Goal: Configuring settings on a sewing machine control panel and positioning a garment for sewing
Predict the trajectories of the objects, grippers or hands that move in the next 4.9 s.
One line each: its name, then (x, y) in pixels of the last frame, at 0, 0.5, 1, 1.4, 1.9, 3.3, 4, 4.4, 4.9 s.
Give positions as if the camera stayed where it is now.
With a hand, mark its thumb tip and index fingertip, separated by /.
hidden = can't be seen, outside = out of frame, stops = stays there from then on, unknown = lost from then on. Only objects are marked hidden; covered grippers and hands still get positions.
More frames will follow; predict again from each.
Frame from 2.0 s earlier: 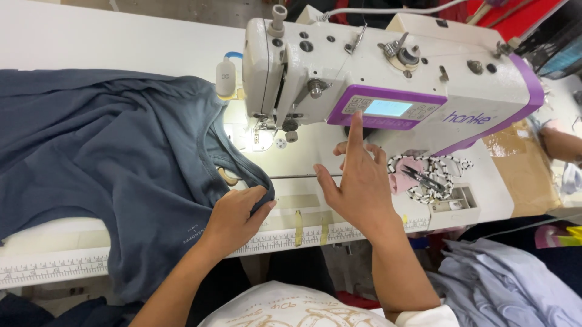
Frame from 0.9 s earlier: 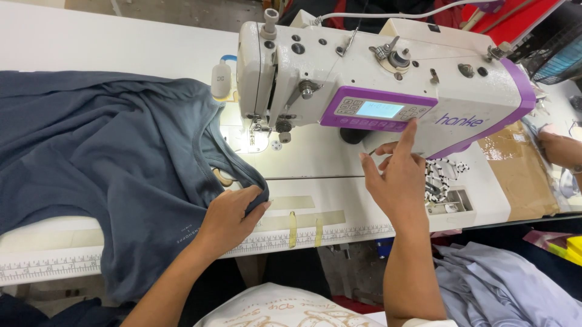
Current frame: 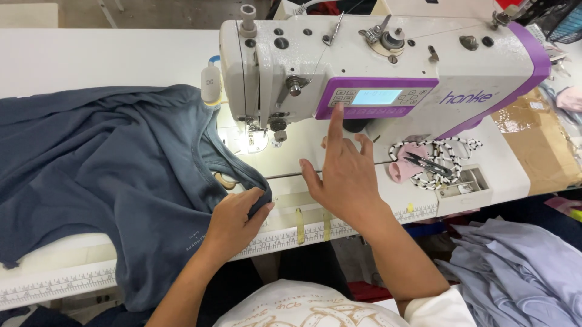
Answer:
right hand: (304, 163)/(340, 109) (298, 156)/(336, 108) (300, 156)/(336, 108) (300, 157)/(336, 108) (299, 155)/(334, 107) (363, 143)/(414, 105) stops

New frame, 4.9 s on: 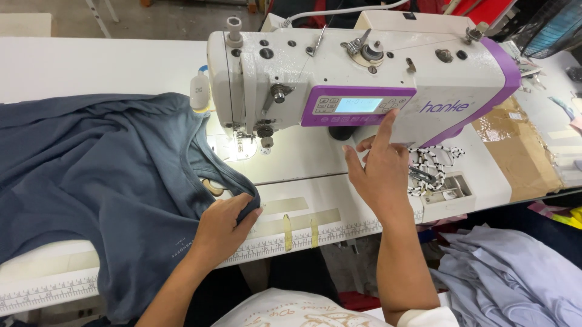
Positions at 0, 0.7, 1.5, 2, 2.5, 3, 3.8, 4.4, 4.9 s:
left hand: (257, 211)/(253, 208) (255, 211)/(252, 208) (256, 212)/(253, 207) (257, 210)/(244, 216) stops
right hand: (347, 150)/(393, 112) (340, 156)/(387, 115) (338, 156)/(383, 115) (344, 148)/(392, 109) (343, 148)/(392, 110) (343, 150)/(392, 109) (344, 151)/(390, 111) (342, 156)/(388, 113) (338, 157)/(382, 115)

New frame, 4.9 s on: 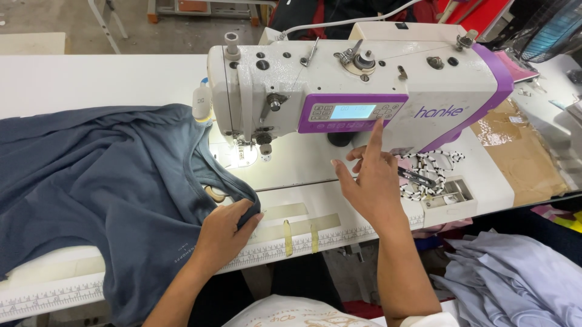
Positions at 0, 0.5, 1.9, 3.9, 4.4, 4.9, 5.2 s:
right hand: (336, 162)/(378, 120) (336, 162)/(380, 120) (341, 157)/(386, 116) (324, 196)/(347, 163) (325, 197)/(348, 165) (356, 160)/(399, 130) (353, 157)/(394, 120)

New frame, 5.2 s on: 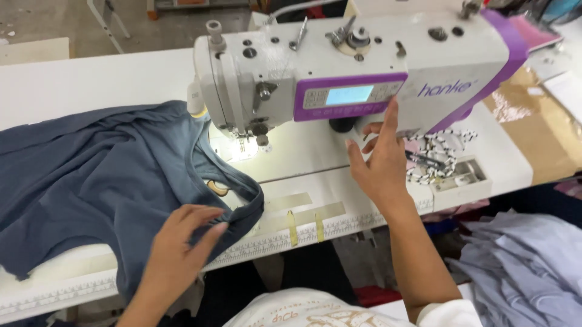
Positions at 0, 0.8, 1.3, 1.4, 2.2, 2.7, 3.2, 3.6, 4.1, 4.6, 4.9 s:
left hand: (223, 227)/(224, 214) (263, 206)/(253, 203) (262, 207)/(253, 204) (264, 208)/(253, 201) (254, 207)/(251, 203) (255, 208)/(252, 204) stops
right hand: (351, 141)/(393, 99) (341, 141)/(388, 98) (340, 143)/(386, 100) (340, 144)/(385, 99) (340, 141)/(383, 98) (340, 145)/(385, 101) (341, 147)/(386, 99) (342, 147)/(386, 99) (331, 157)/(368, 106) (326, 159)/(363, 106) (344, 144)/(390, 98)

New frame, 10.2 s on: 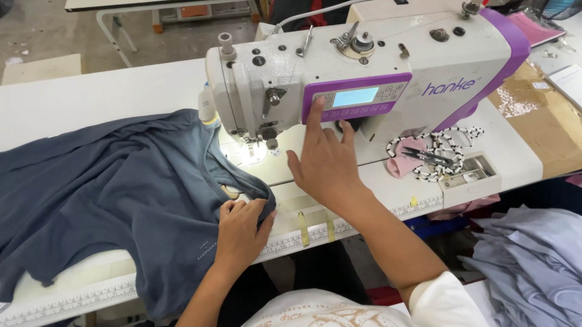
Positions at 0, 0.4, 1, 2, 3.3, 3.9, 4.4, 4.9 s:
slate blue shirt: (132, 193) (134, 191) (135, 191) (123, 196) (131, 194) (133, 195) (108, 213) (84, 226)
left hand: (273, 215)/(268, 208) (272, 214)/(268, 207) (273, 212)/(266, 208) (236, 202)/(236, 204) (254, 218)/(252, 224) (254, 218)/(250, 225) (229, 209)/(233, 216) (205, 220)/(203, 203)
right hand: (292, 153)/(321, 103) (289, 154)/(321, 104) (298, 164)/(335, 112) (316, 168)/(348, 121) (325, 152)/(377, 106) (365, 137)/(400, 96) (300, 212)/(297, 174) (267, 195)/(256, 189)

